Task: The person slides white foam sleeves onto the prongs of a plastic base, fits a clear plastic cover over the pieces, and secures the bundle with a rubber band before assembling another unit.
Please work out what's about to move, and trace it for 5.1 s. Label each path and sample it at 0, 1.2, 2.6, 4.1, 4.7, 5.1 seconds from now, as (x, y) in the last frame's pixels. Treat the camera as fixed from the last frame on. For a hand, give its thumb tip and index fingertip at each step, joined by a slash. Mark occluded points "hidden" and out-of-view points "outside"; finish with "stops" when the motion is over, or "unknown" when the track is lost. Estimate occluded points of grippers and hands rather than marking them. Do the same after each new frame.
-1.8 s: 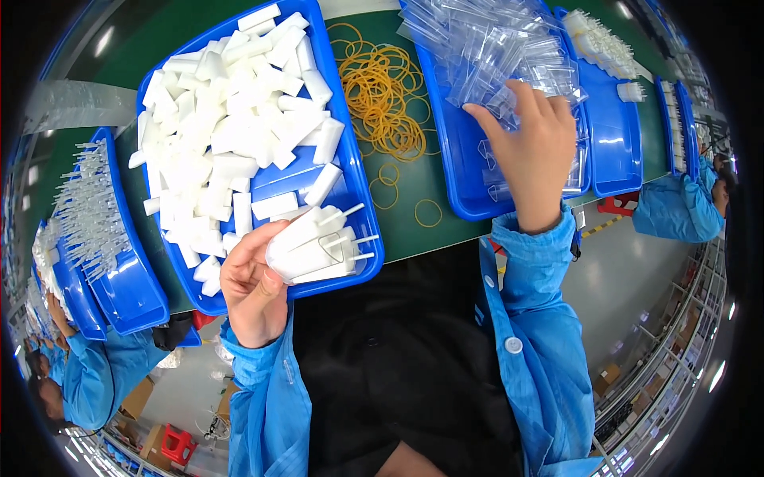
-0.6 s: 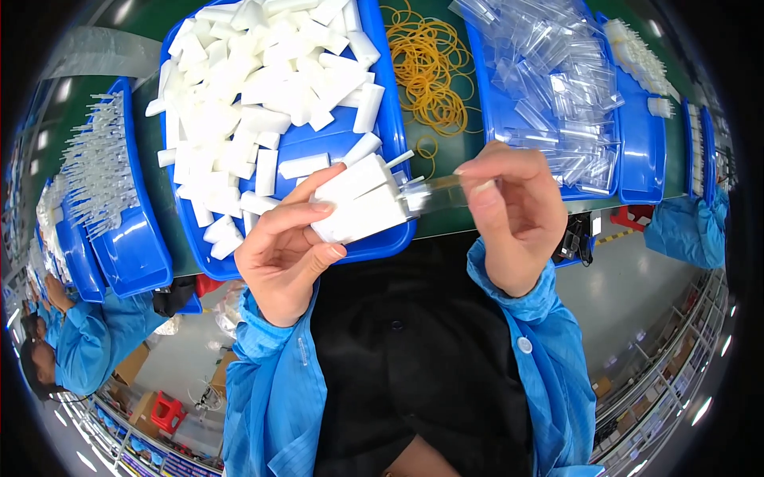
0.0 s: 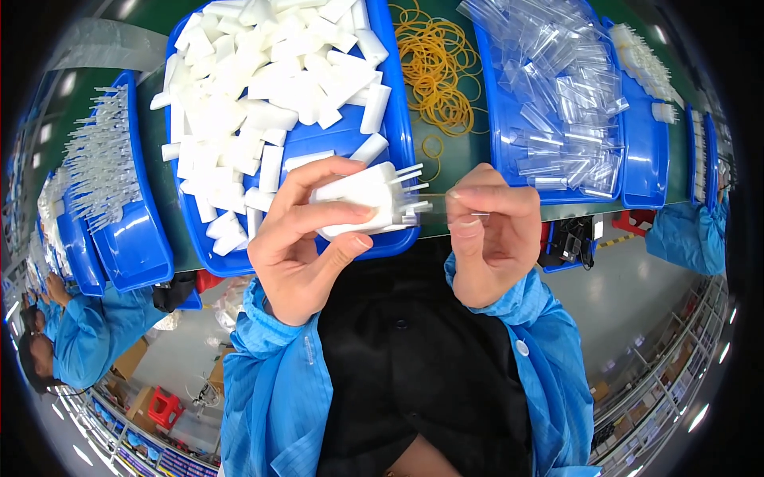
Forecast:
white foam bundle on pronged base: (362, 199) (367, 203) (349, 211) (362, 205) (356, 197) (355, 208)
clear plastic cover: (427, 209) (410, 211) hidden hidden hidden hidden
clear plastic cover: hidden hidden hidden (442, 199) (416, 199) (410, 202)
left hand: (375, 241)/(365, 213) (348, 235)/(334, 174) (328, 253)/(318, 179) (349, 254)/(333, 205) (360, 233)/(358, 198) (370, 240)/(363, 218)
right hand: (449, 225)/(466, 196) (438, 205)/(438, 178) (462, 162)/(482, 127) (466, 193)/(451, 173) (441, 204)/(444, 184) (445, 196)/(429, 184)

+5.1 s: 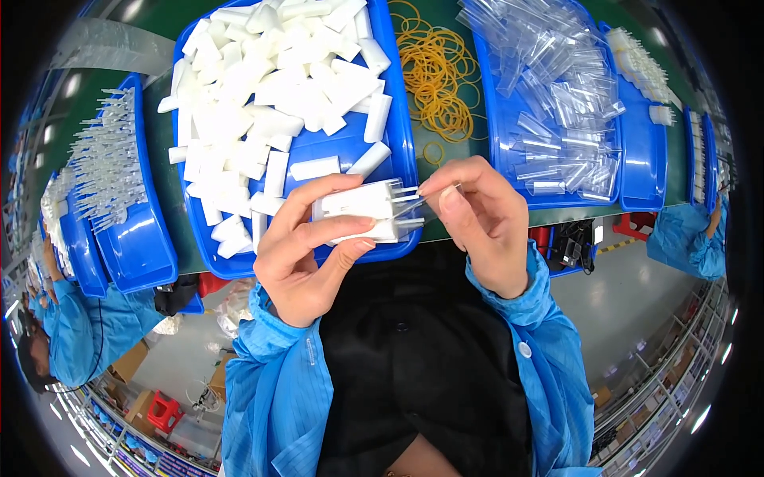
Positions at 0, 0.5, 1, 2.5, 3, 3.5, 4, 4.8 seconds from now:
white foam bundle on pronged base: (358, 211) (348, 205) (360, 197) (349, 208) (362, 208) (373, 222) (355, 212) (357, 219)
clear plastic cover: (412, 205) (402, 218) (430, 201) (407, 216) (415, 209) (389, 213) hidden hidden
left hand: (373, 243)/(366, 221) (366, 236)/(349, 211) (335, 227)/(338, 194) (368, 242)/(365, 219) (347, 252)/(334, 186) (361, 267)/(351, 191) (327, 248)/(328, 183) (317, 252)/(332, 199)
right hand: (446, 199)/(431, 188) (435, 217)/(422, 198) (458, 198)/(448, 178) (441, 227)/(435, 204) (439, 216)/(434, 187) (417, 245)/(425, 216) (495, 125)/(506, 98) (496, 67)/(508, 52)

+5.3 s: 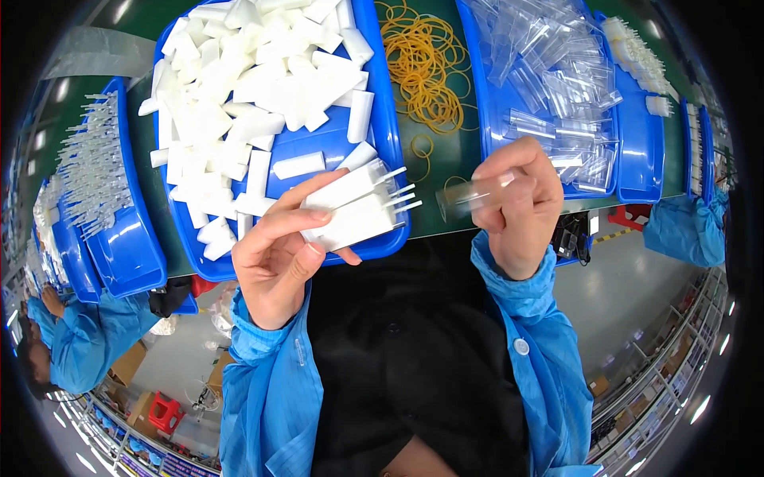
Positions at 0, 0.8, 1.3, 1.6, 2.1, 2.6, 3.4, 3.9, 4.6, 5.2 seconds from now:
white foam bundle on pronged base: (351, 207) (344, 197) (348, 204) (344, 210) (354, 205) (350, 207) (372, 229) (374, 284) (329, 253) (308, 253)
clear plastic cover: (474, 197) (423, 202) (420, 211) (404, 219) (420, 199) (383, 206) hidden hidden hidden hidden
yellow rubber band: (421, 145) (421, 145) (421, 145) (421, 145) (421, 145) (421, 145) (421, 145) (421, 145) (456, 182) (401, 222)
left hand: (319, 248)/(323, 213) (323, 239)/(324, 200) (366, 241)/(359, 219) (369, 242)/(360, 225) (337, 239)/(333, 201) (335, 249)/(314, 175) (345, 269)/(338, 194) (386, 326)/(393, 270) (380, 307)/(362, 256) (383, 294)/(363, 238)
right hand: (506, 181)/(488, 177) (435, 208)/(439, 182) (434, 226)/(450, 193) (433, 221)/(429, 197) (435, 197)/(441, 175) (442, 200)/(433, 176) (395, 298)/(417, 191) (409, 301)/(389, 214) (465, 168)/(472, 143) (413, 235)/(415, 181)

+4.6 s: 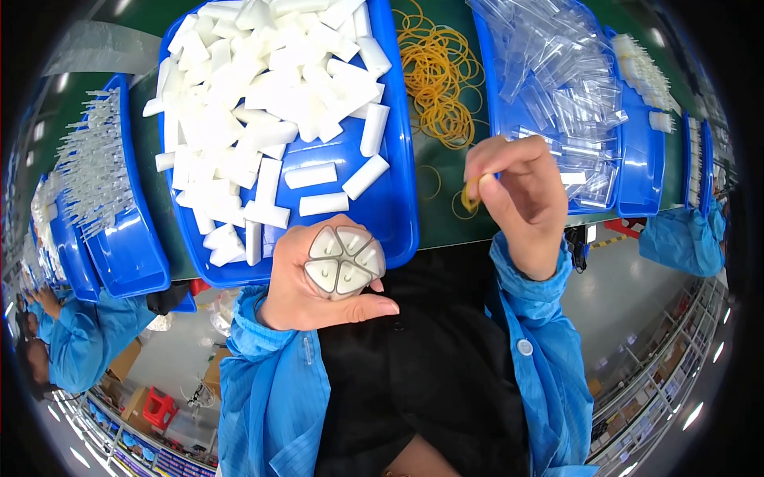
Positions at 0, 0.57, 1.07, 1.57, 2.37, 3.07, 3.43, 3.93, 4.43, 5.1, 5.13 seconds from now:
white foam bundle on pronged base: (343, 261) (324, 261) (301, 269) (285, 259) (384, 272) (280, 215) (308, 228) (289, 276) (352, 303) (373, 296) (372, 296)
yellow rubber band: (469, 198) (416, 236) (404, 314) (375, 312) (361, 246) (325, 296) (344, 259) (357, 266) (405, 304) (408, 295) (407, 295)
left hand: (391, 315)/(375, 265) (395, 303)/(378, 249) (377, 320)/(352, 279) (355, 300)/(325, 268) (415, 287)/(407, 238) (348, 252)/(322, 215) (366, 279)/(356, 217) (367, 248)/(302, 214) (397, 281)/(373, 249) (401, 276)/(383, 242) (401, 277)/(383, 242)
right hand: (478, 184)/(486, 161) (427, 248)/(431, 197) (421, 291)/(416, 242) (422, 325)/(397, 342) (400, 302)/(381, 258) (375, 378)/(401, 362) (350, 237)/(353, 233) (365, 324)/(322, 214) (436, 378)/(367, 266) (406, 362)/(371, 273) (406, 362)/(370, 274)

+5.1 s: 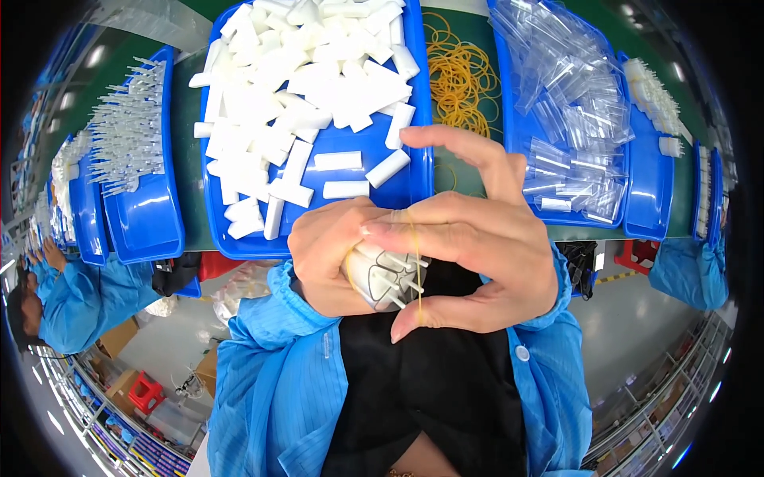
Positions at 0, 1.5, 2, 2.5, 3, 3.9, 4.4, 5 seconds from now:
white foam bundle on pronged base: (382, 274) (402, 242) (437, 251) (424, 271) (414, 277) (422, 263) (429, 273) (417, 255)
yellow rubber band: (417, 268) (394, 240) (441, 249) hidden hidden hidden hidden hidden
left hand: (411, 261)/(397, 221) (398, 238)/(411, 228) (413, 306)/(415, 194) (428, 297)/(438, 265) (440, 292)/(449, 246) (442, 264)/(443, 229) (451, 288)/(461, 237) (447, 274)/(441, 239)
right hand: (410, 338)/(385, 235) (393, 273)/(409, 194) (442, 261)/(472, 214) (415, 283)/(421, 255) (389, 336)/(354, 245) (379, 298)/(357, 241) (389, 329)/(359, 256) (397, 329)/(368, 179)

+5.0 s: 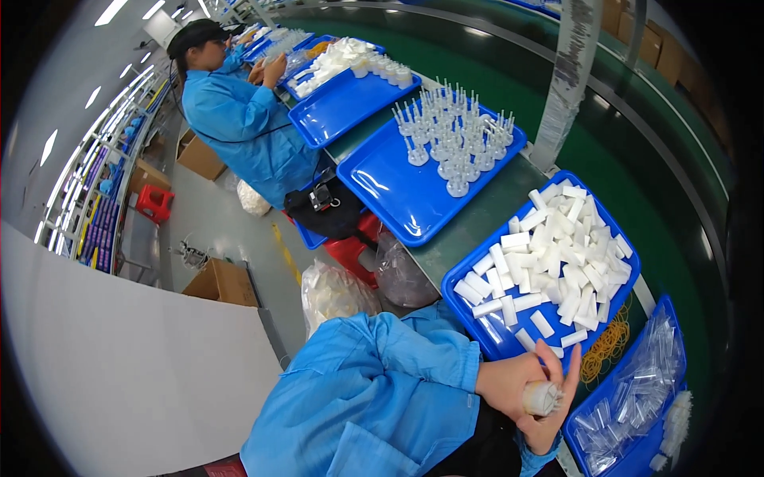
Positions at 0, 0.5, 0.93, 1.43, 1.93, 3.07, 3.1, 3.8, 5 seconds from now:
white foam bundle on pronged base: (541, 398) (537, 380) (551, 382) (541, 392) (532, 419) (661, 451) (661, 451) (658, 454) hidden
yellow rubber band: hidden (536, 382) (554, 380) (543, 390) (531, 415) hidden hidden hidden hidden
left hand: (533, 420)/(547, 402) (536, 401)/(531, 402) (519, 411)/(563, 332) (506, 414)/(558, 360) (497, 427)/(557, 399) (545, 318)/(549, 316) (545, 318)/(549, 317) (500, 273)/(498, 286) (409, 171)/(398, 152)
right hand: (515, 421)/(559, 348) (503, 401)/(571, 365) (523, 405)/(584, 372) (519, 420)/(580, 384) (528, 429)/(548, 398) unknown

